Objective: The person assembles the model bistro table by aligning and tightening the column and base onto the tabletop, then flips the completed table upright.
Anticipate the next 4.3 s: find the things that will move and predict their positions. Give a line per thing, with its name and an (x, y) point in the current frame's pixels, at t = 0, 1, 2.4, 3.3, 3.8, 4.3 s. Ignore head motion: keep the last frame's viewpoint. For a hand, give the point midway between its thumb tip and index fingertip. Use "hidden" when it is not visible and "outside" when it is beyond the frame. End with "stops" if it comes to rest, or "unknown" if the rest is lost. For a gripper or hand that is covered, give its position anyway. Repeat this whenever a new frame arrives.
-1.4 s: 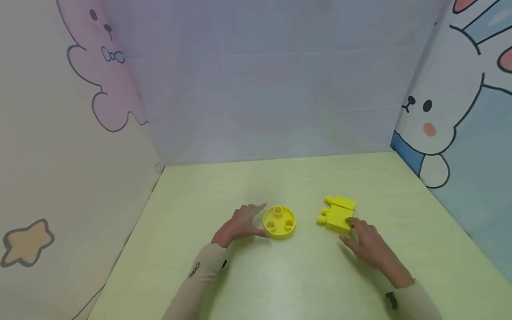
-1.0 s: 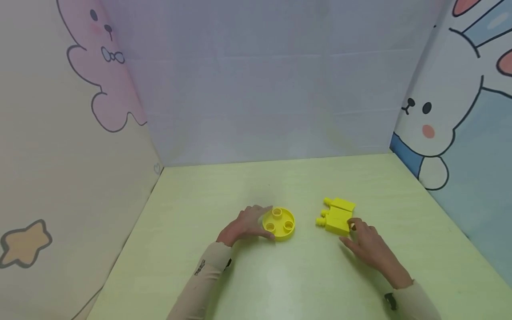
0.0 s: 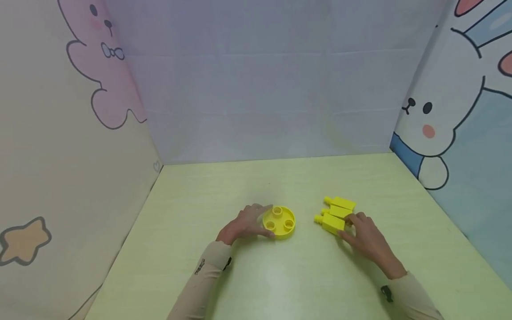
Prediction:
yellow table leg: (331, 224) (304, 215) (289, 215) stops
right hand: (341, 229) (306, 213) (285, 214) (292, 215) stops

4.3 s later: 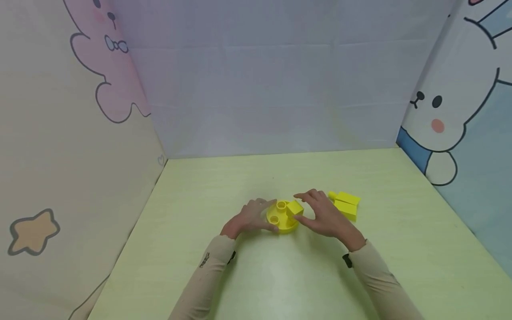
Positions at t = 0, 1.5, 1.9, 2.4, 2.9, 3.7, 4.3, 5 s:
right hand: (293, 209) (293, 206) (296, 206) (297, 204) (302, 209) (303, 212) (303, 218) (298, 217)

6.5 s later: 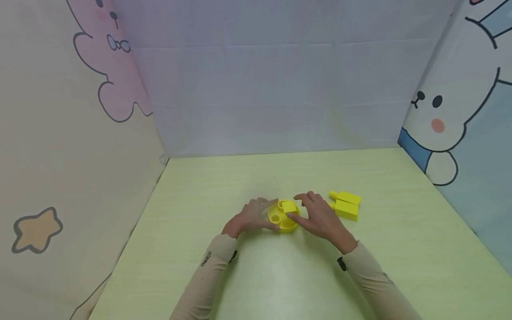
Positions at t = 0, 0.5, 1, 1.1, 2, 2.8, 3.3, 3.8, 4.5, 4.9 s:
yellow table leg: (345, 209) (345, 209) (345, 209) (345, 209) (345, 209) (345, 209) (345, 209) (342, 208) (339, 209) (323, 200)
right hand: (291, 209) (295, 210) (296, 210) (296, 208) (301, 212) (303, 212) (317, 204) (351, 212) (349, 215) (328, 198)

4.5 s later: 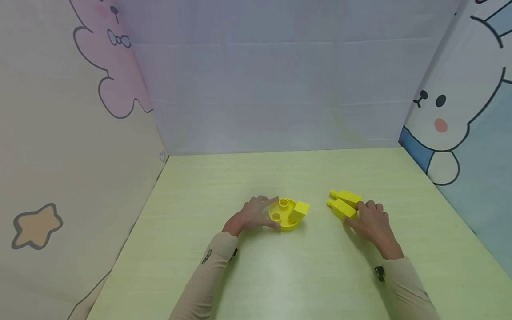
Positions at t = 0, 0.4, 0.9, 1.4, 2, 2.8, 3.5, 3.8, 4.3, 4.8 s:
yellow table leg: (342, 209) (328, 200) (294, 192) (287, 192) (286, 193) (287, 194) (285, 197) (285, 198) (281, 198) (278, 195)
right hand: (349, 214) (329, 198) (294, 189) (284, 188) (283, 190) (289, 195) (287, 196) (286, 198) (280, 195) (285, 196)

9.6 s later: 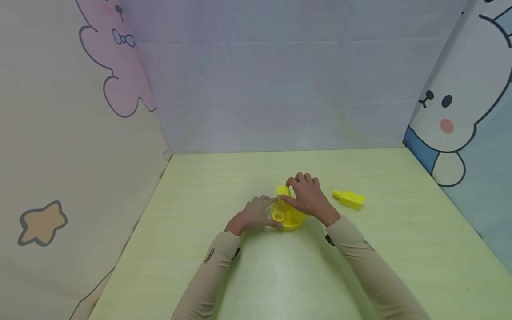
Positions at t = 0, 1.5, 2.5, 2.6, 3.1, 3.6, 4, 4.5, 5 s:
yellow table leg: hidden (300, 215) (302, 198) (302, 197) (302, 198) (303, 197) (303, 197) (304, 195) (303, 191)
yellow table leg: (350, 199) (350, 199) (350, 199) (348, 199) (350, 200) (349, 204) (321, 216) (302, 214) (296, 211)
right hand: (283, 194) (287, 189) (352, 193) (353, 194) (358, 203) (354, 204) (325, 215) (303, 213) (295, 208)

